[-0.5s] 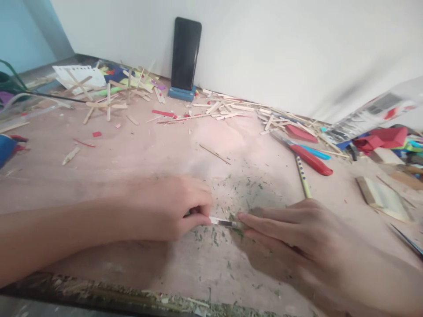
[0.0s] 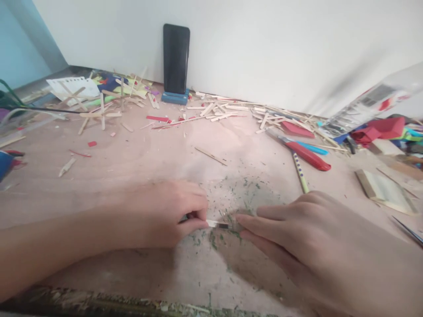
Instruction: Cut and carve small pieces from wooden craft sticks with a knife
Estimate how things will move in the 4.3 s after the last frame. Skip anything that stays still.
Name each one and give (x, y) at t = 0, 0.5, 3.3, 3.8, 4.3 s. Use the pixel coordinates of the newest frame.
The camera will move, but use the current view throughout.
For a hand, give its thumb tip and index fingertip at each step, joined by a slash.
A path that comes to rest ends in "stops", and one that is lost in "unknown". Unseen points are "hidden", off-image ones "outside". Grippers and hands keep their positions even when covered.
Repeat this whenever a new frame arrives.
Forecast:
craft knife with pale handle: (233, 227) (234, 226) hidden hidden (236, 163)
right hand: (253, 234)/(259, 250) (257, 228)/(237, 234) unknown

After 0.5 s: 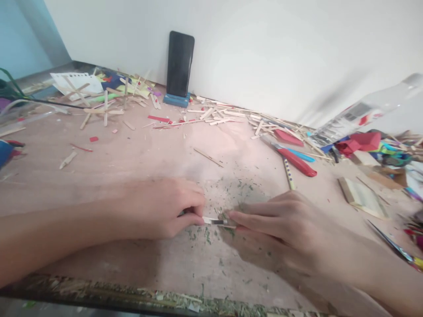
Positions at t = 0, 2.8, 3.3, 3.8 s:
craft knife with pale handle: (229, 223) hidden hidden (232, 164)

